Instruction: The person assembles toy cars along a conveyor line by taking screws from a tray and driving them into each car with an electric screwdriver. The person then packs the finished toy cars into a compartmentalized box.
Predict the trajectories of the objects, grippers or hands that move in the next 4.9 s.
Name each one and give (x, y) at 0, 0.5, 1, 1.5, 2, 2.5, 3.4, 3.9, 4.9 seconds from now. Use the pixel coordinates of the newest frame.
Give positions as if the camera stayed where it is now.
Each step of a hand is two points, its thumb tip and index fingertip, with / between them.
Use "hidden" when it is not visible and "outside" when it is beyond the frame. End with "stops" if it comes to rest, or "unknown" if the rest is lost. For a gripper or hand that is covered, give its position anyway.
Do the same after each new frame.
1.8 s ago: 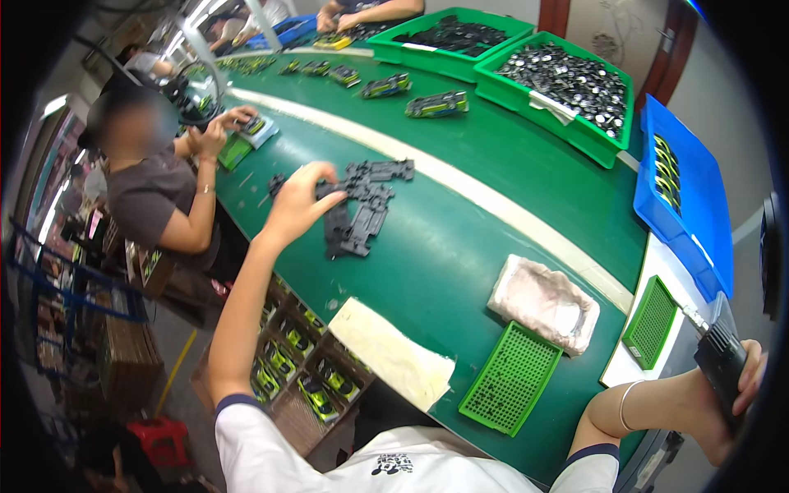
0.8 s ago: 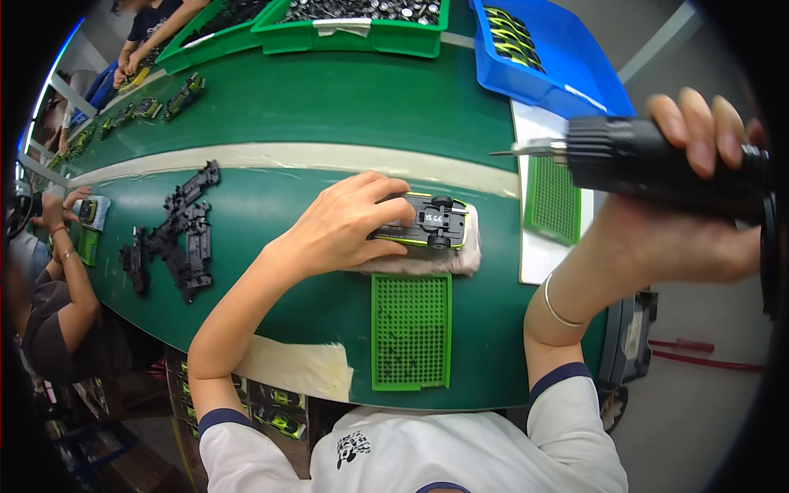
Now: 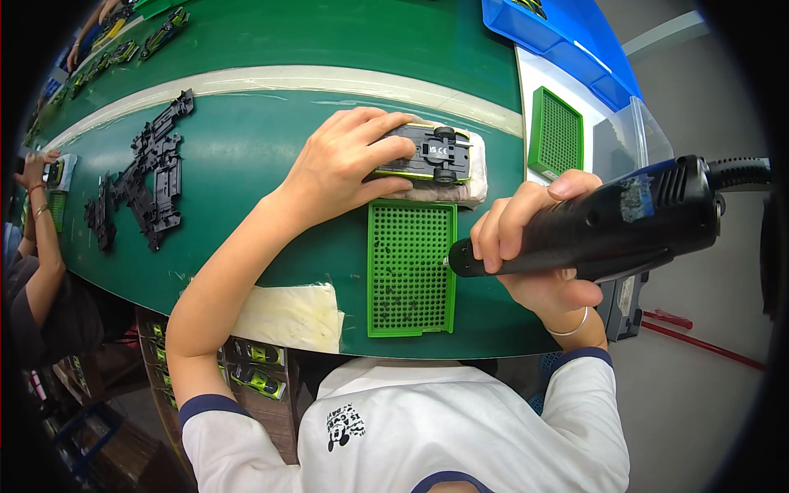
black electric screwdriver: (592, 226) (631, 271) (615, 109) (604, 96) (611, 100) (618, 105) (661, 253) (660, 254) (648, 254)
right hand: (609, 324)/(562, 182) (619, 387)/(640, 213) (642, 172)/(568, 51) (638, 146)/(560, 43) (641, 181)/(556, 50) (644, 187)/(555, 39) (643, 360)/(649, 207) (632, 364)/(651, 210) (624, 359)/(631, 213)

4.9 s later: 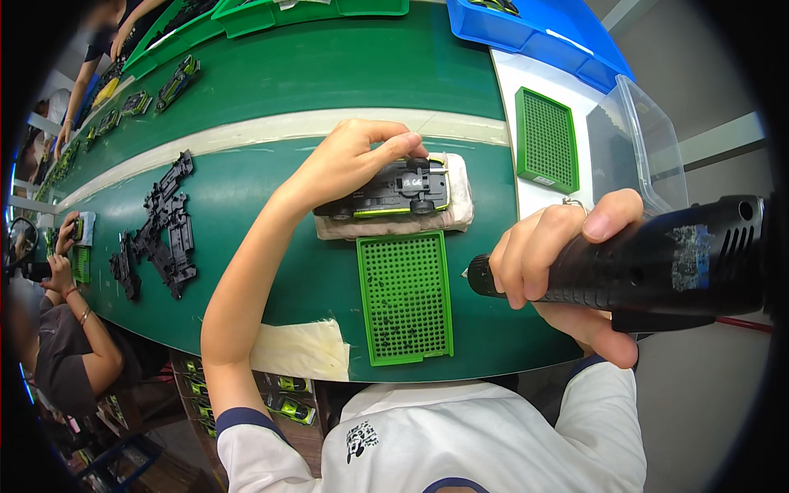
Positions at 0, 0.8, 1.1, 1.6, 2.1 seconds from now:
black electric screwdriver: (629, 267) (578, 252) (594, 280) (270, 52) (275, 40)
left hand: (415, 139)/(418, 155) (417, 133)/(424, 141) (342, 207)/(324, 165) (341, 220)/(316, 202) (341, 223)/(319, 202)
right hand: (611, 384)/(600, 226) (559, 365)/(514, 233) (583, 397)/(562, 243) (280, 111)/(269, 59) (241, 132)/(261, 71)

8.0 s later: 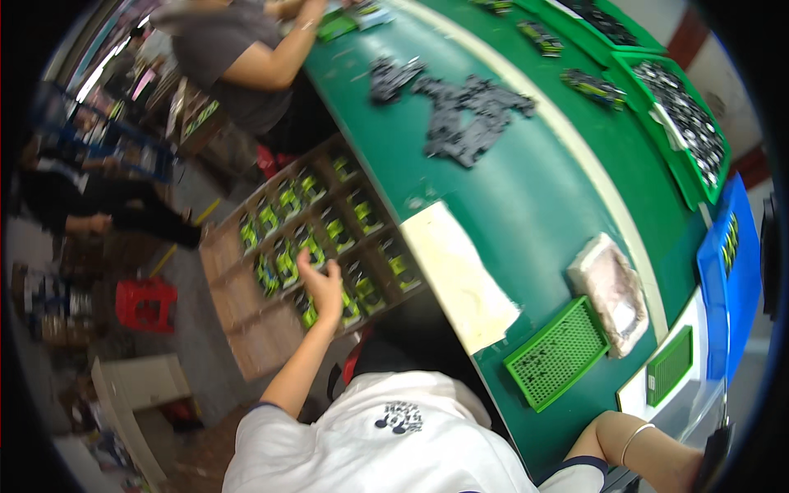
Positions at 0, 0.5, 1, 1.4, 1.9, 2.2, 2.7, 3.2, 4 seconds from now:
black electric screwdriver: hidden hidden hidden (699, 430) (668, 403) (664, 402) (708, 384) (715, 361) (700, 351)
green and black toy car: (594, 88) (594, 88) (639, 168) (620, 297) stops
left hand: (332, 261)/(306, 249) (571, 116)/(577, 92) (615, 170)/(632, 149) (592, 297)/(618, 287) (591, 301)/(613, 290) (591, 300)/(614, 289) (587, 300)/(611, 290) (586, 301)/(609, 291) (596, 315)/(612, 300)

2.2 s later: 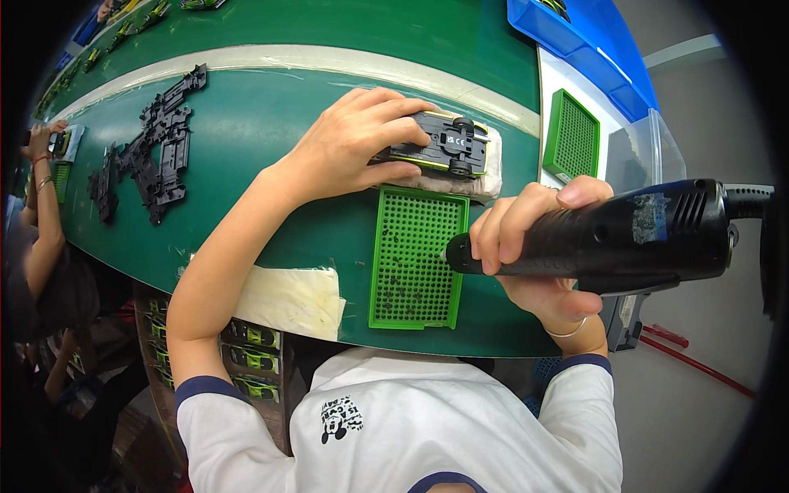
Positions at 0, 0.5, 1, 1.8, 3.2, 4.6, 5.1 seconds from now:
black electric screwdriver: (598, 237) (658, 167) (641, 121) (601, 116) (578, 263) (611, 265) (620, 283)
left hand: (405, 170)/(416, 138) (403, 174)/(414, 143) (402, 176)/(413, 146) (431, 175)/(432, 147) (369, 157)/(360, 124) (428, 262)/(429, 248) (429, 255)/(428, 248)
right hand: (604, 341)/(573, 200) (707, 299)/(697, 99) (695, 202)/(633, 62) (648, 150)/(595, 62) (609, 377)/(568, 213) (640, 399)/(660, 214) (629, 421)/(673, 247)

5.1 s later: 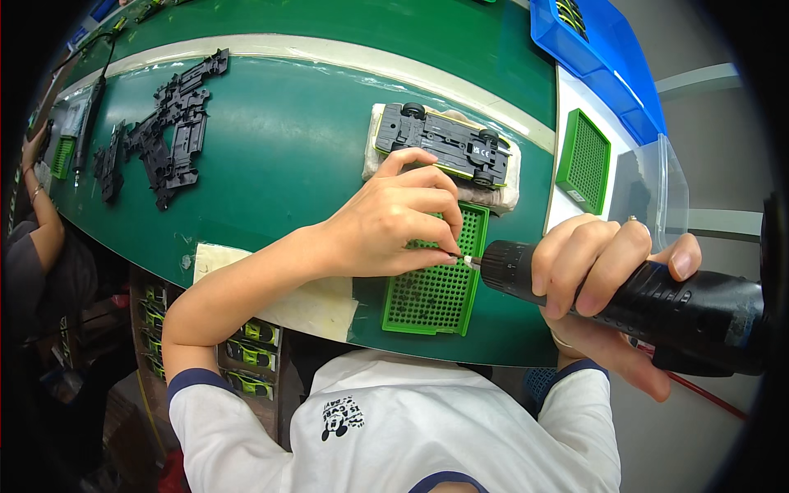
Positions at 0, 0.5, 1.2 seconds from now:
black electric screwdriver: (635, 296) (641, 287) outside
left hand: (446, 260)/(446, 254) (440, 248)/(451, 233) (383, 164)/(373, 138)
right hand: (636, 422)/(685, 266) (647, 419)/(700, 249) outside

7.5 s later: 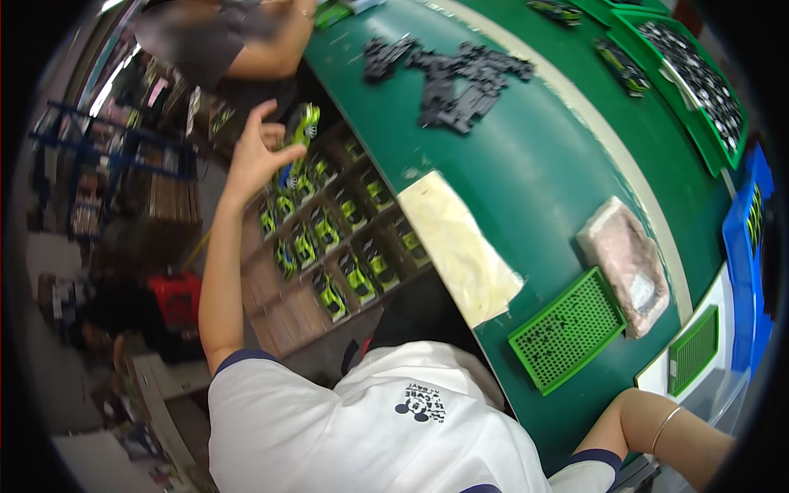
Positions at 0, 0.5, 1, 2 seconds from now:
green and black toy car: (297, 144) (301, 318) (290, 309) hidden
green and black toy car: (623, 68) (623, 68) (623, 68) (658, 250)
left hand: (300, 156)/(273, 111) (311, 306)/(274, 298) (377, 106)/(356, 79) (626, 254)/(654, 248)

